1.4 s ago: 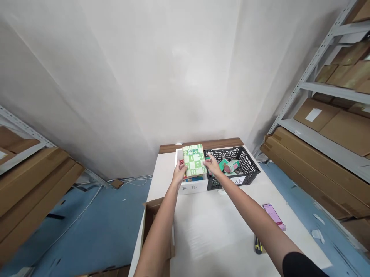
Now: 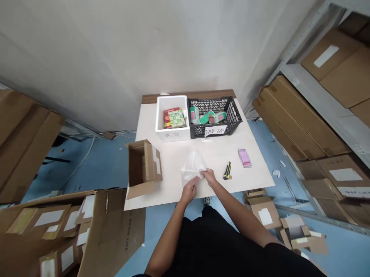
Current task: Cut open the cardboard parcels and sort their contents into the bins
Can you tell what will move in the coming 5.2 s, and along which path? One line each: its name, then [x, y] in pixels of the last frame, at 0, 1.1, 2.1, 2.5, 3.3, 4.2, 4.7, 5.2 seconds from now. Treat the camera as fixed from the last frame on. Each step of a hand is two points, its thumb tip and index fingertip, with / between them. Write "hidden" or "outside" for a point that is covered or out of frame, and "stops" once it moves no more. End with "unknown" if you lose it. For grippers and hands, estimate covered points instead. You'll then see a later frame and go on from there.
white foam wrapping sheet: [194, 168] [158, 158] [245, 168] [292, 224] stops
open brown cardboard box: [143, 165] [156, 165] [245, 173] [292, 230] stops
right hand: [199, 170]/[200, 171] [154, 183]/[152, 175] [271, 224]/[272, 224] outside [248, 203]/[248, 193] outside [45, 245]/[24, 246] [60, 219]/[47, 217]

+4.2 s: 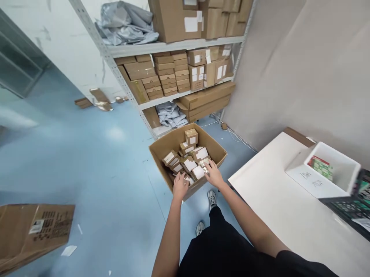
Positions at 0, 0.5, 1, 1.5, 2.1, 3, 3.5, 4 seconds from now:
small taped cardboard parcel: [191, 136] [191, 136] [190, 135] [188, 139] [199, 134] [297, 211] [295, 214] [312, 205]
left hand: [187, 181]/[185, 173] [188, 157]/[188, 151] [190, 141]/[189, 135] unknown
right hand: [207, 172]/[204, 163] [201, 149]/[198, 141] [197, 142]/[195, 136] [194, 141]/[192, 134] [205, 140]/[203, 132] [295, 228]/[301, 218] [306, 222]/[311, 220] [310, 230]/[321, 225]

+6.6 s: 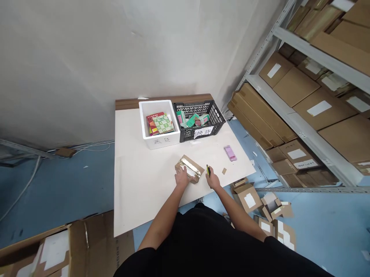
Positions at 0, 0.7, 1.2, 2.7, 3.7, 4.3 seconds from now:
small taped cardboard parcel: [190, 169] [184, 172] [184, 172] [181, 170] [182, 175] [182, 174]
yellow and black utility knife: [209, 171] [201, 164] [201, 166] [196, 162] [198, 159] [197, 170]
left hand: [193, 177]/[184, 166] [184, 179]/[182, 171] [184, 178]/[181, 171] [174, 185]/[175, 176] [183, 182]/[183, 173] [183, 182]/[184, 173]
right hand: [207, 174]/[209, 167] [203, 168]/[201, 161] [203, 170]/[200, 164] [189, 165]/[198, 158] [199, 163]/[198, 155] [200, 174]/[196, 167]

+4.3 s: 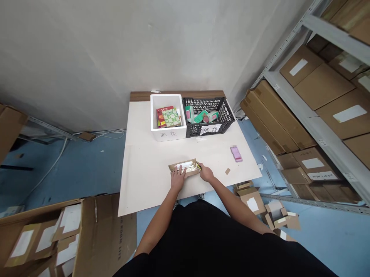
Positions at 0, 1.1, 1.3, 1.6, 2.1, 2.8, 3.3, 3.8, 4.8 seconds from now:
small taped cardboard parcel: [184, 168] [195, 168] [192, 168] [173, 167] [172, 166] [172, 164] [176, 165] [175, 166] [180, 167]
yellow and black utility knife: [199, 167] [206, 170] [201, 167] [195, 166] [186, 168] [186, 166] [176, 157] [175, 157] [199, 162]
left hand: [185, 176]/[186, 168] [190, 174]/[190, 166] [182, 181]/[187, 170] [166, 176]/[166, 169] [177, 183]/[171, 171] [177, 172]/[167, 160] [176, 177]/[174, 159] [177, 172]/[173, 158] [179, 171]/[174, 159]
right hand: [201, 171]/[199, 164] [200, 172]/[203, 172] [197, 169]/[199, 169] [194, 164]/[193, 167] [182, 162]/[181, 165] [184, 162]/[185, 165] [178, 162]/[176, 155] [176, 161]/[174, 154] unknown

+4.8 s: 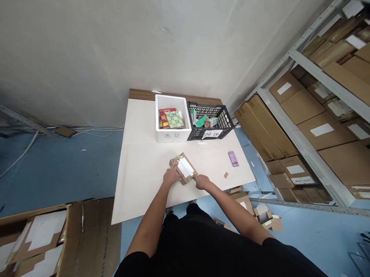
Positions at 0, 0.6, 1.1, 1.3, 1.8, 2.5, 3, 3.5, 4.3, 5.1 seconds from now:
small taped cardboard parcel: [183, 168] [198, 167] [198, 167] [198, 166] [198, 167] [199, 166] [205, 167] [202, 163] [201, 163] [193, 167]
yellow and black utility knife: [202, 164] [215, 168] [214, 167] [213, 165] [212, 167] [211, 157] [215, 167] [218, 155] [214, 164] [222, 166]
left hand: [182, 173]/[177, 161] [197, 177]/[191, 168] [202, 174]/[200, 165] [203, 174]/[201, 165] [203, 174]/[201, 165] [193, 177]/[191, 166] [199, 178]/[207, 167] [202, 173]/[201, 164] [202, 171]/[201, 163] [190, 169]/[185, 161]

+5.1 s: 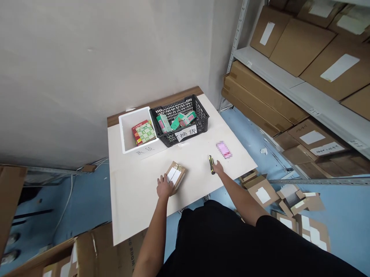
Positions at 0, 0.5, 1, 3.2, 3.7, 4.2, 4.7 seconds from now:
small taped cardboard parcel: [175, 177] [178, 179] [179, 181] [162, 188] stops
left hand: [171, 181]/[165, 174] [176, 182]/[167, 178] [172, 183]/[172, 183] [148, 194]/[149, 186] [160, 201]/[163, 196] [158, 208]/[159, 205] [159, 205]/[159, 207]
right hand: [213, 164]/[215, 161] [181, 177]/[186, 168] [180, 177]/[183, 169] [171, 178]/[177, 170] [171, 184]/[175, 175] [171, 186]/[173, 179] [172, 201]/[163, 191]

